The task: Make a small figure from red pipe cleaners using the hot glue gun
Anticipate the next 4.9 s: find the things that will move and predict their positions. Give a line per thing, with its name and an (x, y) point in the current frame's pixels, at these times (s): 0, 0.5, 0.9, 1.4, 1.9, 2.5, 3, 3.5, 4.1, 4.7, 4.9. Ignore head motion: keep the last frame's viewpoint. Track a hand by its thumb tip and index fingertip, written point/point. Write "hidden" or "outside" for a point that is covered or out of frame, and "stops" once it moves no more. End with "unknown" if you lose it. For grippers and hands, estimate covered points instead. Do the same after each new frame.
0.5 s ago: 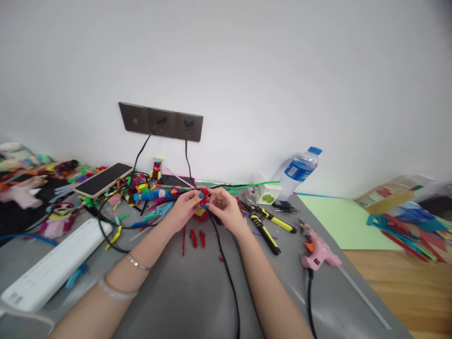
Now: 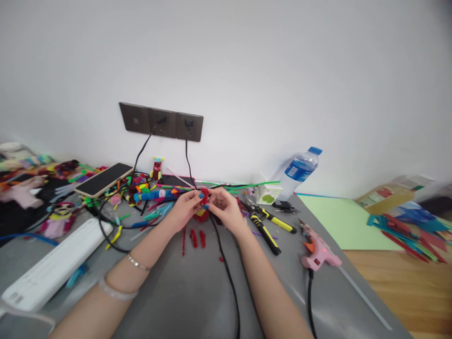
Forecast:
left hand: (205, 195)/(199, 201) (205, 194)/(200, 201) (204, 195)/(200, 202) (205, 195)/(199, 201) (205, 194)/(199, 202) (205, 194)/(199, 201) (205, 195)/(199, 201) (205, 195)/(199, 201) (204, 193)/(204, 195) (204, 192)/(207, 196) (208, 197)/(208, 190)
right hand: (206, 204)/(207, 194) (205, 205)/(207, 194) (205, 204)/(207, 194) (205, 205)/(207, 194) (206, 204)/(207, 194) (206, 204)/(207, 193) (205, 204)/(207, 194) (205, 204)/(207, 193) (210, 198)/(208, 184) (211, 198)/(213, 195) (212, 196)/(216, 192)

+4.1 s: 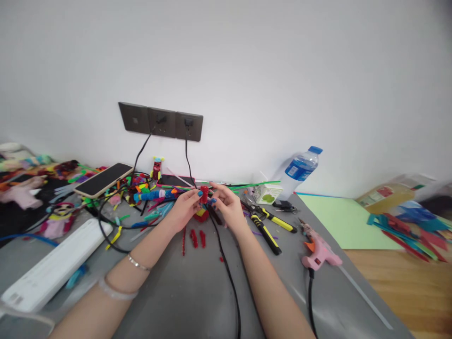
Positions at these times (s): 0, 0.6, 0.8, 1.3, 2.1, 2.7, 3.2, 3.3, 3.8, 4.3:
right hand: (210, 198)/(208, 184) (211, 198)/(213, 195) (212, 195)/(216, 191) (210, 196)/(210, 188) (210, 197)/(210, 190) (210, 196)/(210, 194) (212, 195)/(212, 189) stops

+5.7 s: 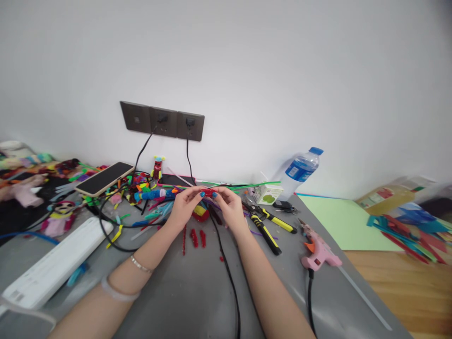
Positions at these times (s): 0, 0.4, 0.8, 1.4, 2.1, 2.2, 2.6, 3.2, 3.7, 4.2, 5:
right hand: (213, 193)/(211, 191) (215, 191)/(213, 189) (214, 190)/(214, 194) (212, 193)/(210, 188) (210, 194)/(212, 192) (210, 195)/(212, 193) (209, 196)/(210, 193) (212, 194)/(213, 192) (211, 194)/(213, 190) (211, 195)/(213, 193) (243, 182)/(237, 182)

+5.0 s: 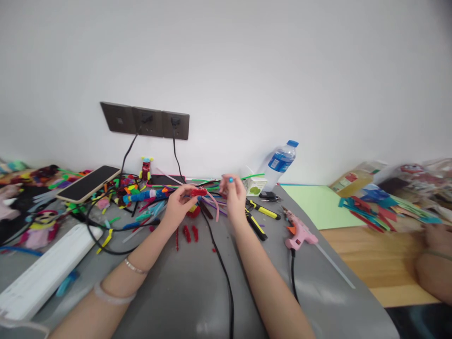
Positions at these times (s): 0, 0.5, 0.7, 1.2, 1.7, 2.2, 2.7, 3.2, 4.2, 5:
red pipe cleaner figure: (198, 192) (200, 194) (200, 195) (201, 195) (197, 192) (195, 190) (192, 188) stops
pink hot glue gun: (299, 232) (299, 228) (300, 230) (316, 230) (285, 192) (228, 184) (221, 187) (219, 188) (220, 186) (222, 186)
left hand: (197, 197)/(196, 190) (199, 199)/(198, 193) (199, 200)/(199, 194) (199, 200)/(201, 194) (196, 197)/(196, 190) (195, 194)/(194, 189) (193, 192)/(193, 187) (195, 193)/(194, 188) (192, 191)/(191, 186) (191, 190)/(189, 186)
right hand: (229, 176)/(224, 177) (295, 229)/(300, 240) (291, 234)/(300, 254) (306, 239)/(304, 250) (280, 200)/(274, 198) (228, 191)/(219, 201) (220, 195)/(221, 209) (218, 197)/(223, 210) (218, 198)/(228, 211) (219, 197)/(227, 208)

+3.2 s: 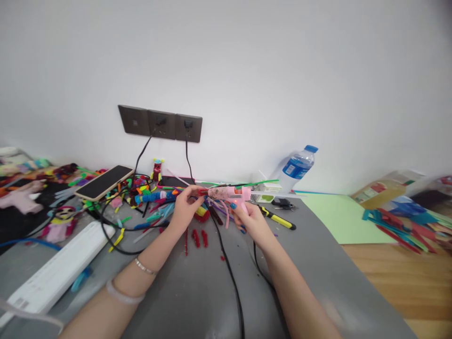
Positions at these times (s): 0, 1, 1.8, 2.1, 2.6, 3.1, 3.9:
pink hot glue gun: (232, 194) (234, 192) (236, 192) (238, 192) (242, 191) (244, 189) (235, 193)
right hand: (231, 203)/(235, 216) (231, 204)/(241, 218) (231, 203)/(239, 214) (233, 204)/(239, 214) (238, 198)/(241, 212) (241, 198)/(242, 214) (232, 204)/(239, 218)

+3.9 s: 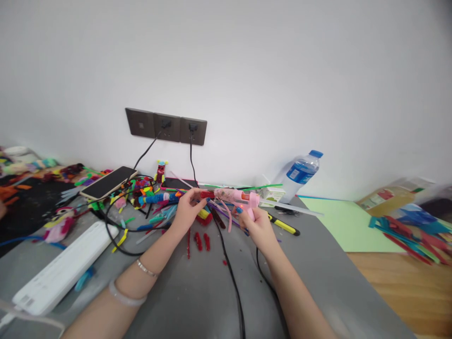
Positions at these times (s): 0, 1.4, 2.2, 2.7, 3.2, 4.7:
pink hot glue gun: (239, 197) (239, 198) (238, 197) (246, 196) (322, 211) (321, 253)
right hand: (236, 208)/(242, 222) (235, 210)/(244, 224) (235, 210)/(239, 220) (239, 207)/(245, 215) (317, 219)/(316, 224) (203, 242)/(202, 243)

